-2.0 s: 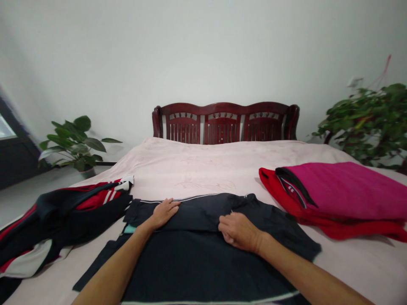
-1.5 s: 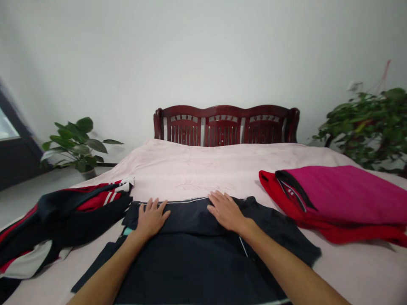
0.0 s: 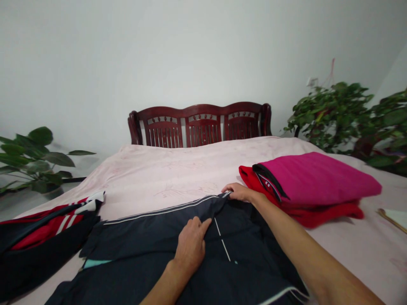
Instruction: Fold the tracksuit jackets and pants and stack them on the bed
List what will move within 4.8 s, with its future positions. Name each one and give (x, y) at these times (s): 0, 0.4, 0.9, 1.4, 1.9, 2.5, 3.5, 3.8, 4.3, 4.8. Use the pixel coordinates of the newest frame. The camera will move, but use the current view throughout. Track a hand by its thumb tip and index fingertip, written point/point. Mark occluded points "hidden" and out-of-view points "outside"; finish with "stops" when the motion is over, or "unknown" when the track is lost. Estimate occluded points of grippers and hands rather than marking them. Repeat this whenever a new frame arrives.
dark navy tracksuit jacket with white piping: (181, 257) (180, 259) (178, 260) (185, 267) (185, 259) (181, 258) (176, 268) (175, 264) (173, 264) (170, 262)
left hand: (197, 240)/(210, 219) (196, 241)/(208, 218) (198, 240)/(212, 223) (170, 246)/(177, 229) (112, 266)/(117, 241) (103, 266)/(106, 243) (104, 261)/(111, 246) (193, 249)/(202, 238) (196, 244)/(205, 232) (194, 247)/(204, 229)
right hand: (229, 196)/(222, 192) (231, 195)/(225, 194) (225, 194)/(220, 192) (207, 204)/(207, 196) (204, 232)/(210, 213) (219, 238)/(220, 222) (242, 228)/(238, 232) (226, 196)/(222, 197) (223, 209)/(223, 204) (218, 191)/(224, 198)

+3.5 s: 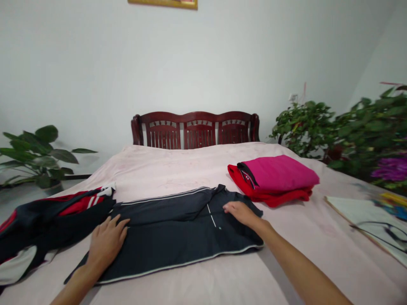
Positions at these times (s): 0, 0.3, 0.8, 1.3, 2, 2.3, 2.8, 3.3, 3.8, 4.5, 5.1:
left hand: (125, 227)/(128, 220) (191, 217)/(197, 211) (192, 217)/(199, 210) (191, 220)/(198, 208) (195, 217)/(200, 207) (195, 219)/(199, 209) (143, 231)/(145, 216) (125, 236)/(128, 221) stops
right hand: (225, 205)/(223, 210) (216, 185)/(213, 187) (213, 196)/(213, 193) (210, 182)/(214, 188) (206, 189)/(205, 183) (209, 192)/(210, 186) (179, 234)/(180, 218) (181, 232)/(183, 216) (190, 232)/(192, 216) (234, 219)/(230, 209) (248, 201)/(251, 207)

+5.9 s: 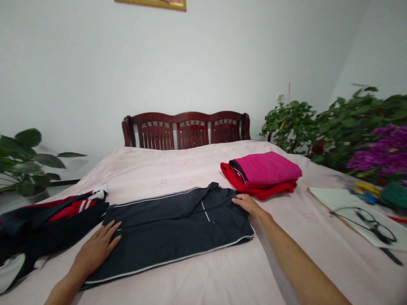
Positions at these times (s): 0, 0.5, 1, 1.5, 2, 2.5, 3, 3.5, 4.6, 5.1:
left hand: (119, 237)/(120, 223) (119, 236)/(120, 223) (119, 236)/(120, 222) (119, 236)/(121, 222) (120, 236)/(122, 222) (120, 237)/(123, 222) (120, 236)/(123, 223) (120, 235)/(123, 222) (121, 236)/(123, 222) (110, 232)/(113, 221)
right hand: (233, 199)/(236, 204) (235, 198)/(236, 202) (231, 196)/(233, 199) (238, 196)/(236, 198) (191, 202)/(190, 191) (193, 214)/(187, 205) (192, 223)/(188, 227) (188, 223)/(183, 224) (196, 208)/(195, 210) (180, 221)/(183, 208)

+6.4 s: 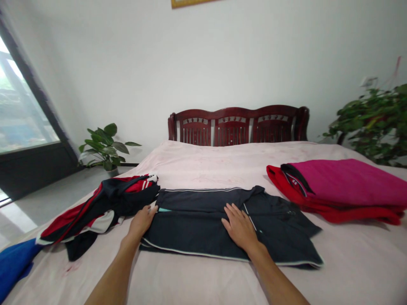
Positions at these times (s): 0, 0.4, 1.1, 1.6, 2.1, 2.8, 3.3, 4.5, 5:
dark navy tracksuit jacket with white piping: (223, 224) (220, 224) (219, 224) (242, 228) (254, 225) (252, 226) (250, 225) (206, 228) (251, 226)
left hand: (156, 206)/(153, 209) (165, 203)/(161, 210) unknown

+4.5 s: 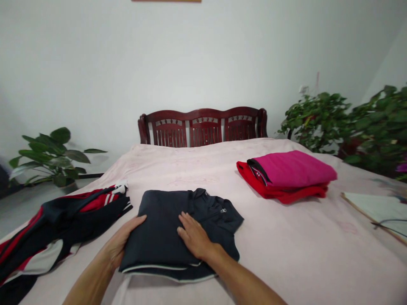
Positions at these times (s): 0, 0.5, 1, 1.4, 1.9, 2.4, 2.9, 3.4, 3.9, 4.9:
dark navy tracksuit jacket with white piping: (181, 234) (231, 219) (227, 222) (220, 218) (220, 217) (226, 230) (220, 238) (213, 244) (219, 236) (294, 159)
left hand: (151, 220)/(156, 217) (223, 224)/(220, 207) (229, 228)/(225, 214) (236, 239)/(229, 218) (242, 251)/(237, 229) (231, 276)/(238, 248) (224, 276)/(232, 255) (187, 239)/(186, 226) (189, 237)/(186, 227) unknown

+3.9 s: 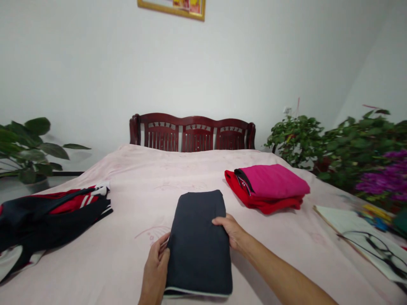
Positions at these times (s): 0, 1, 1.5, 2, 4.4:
dark navy tracksuit jacket with white piping: (200, 241) (274, 172) (276, 172) (273, 173) (262, 180)
red, navy and white tracksuit jacket: (39, 223) (39, 223) (39, 223) (39, 223) (71, 223)
right hand: (212, 222)/(209, 215) (278, 178)/(286, 178) (282, 184)/(289, 187) (295, 178)/(306, 172) (201, 236)/(199, 225)

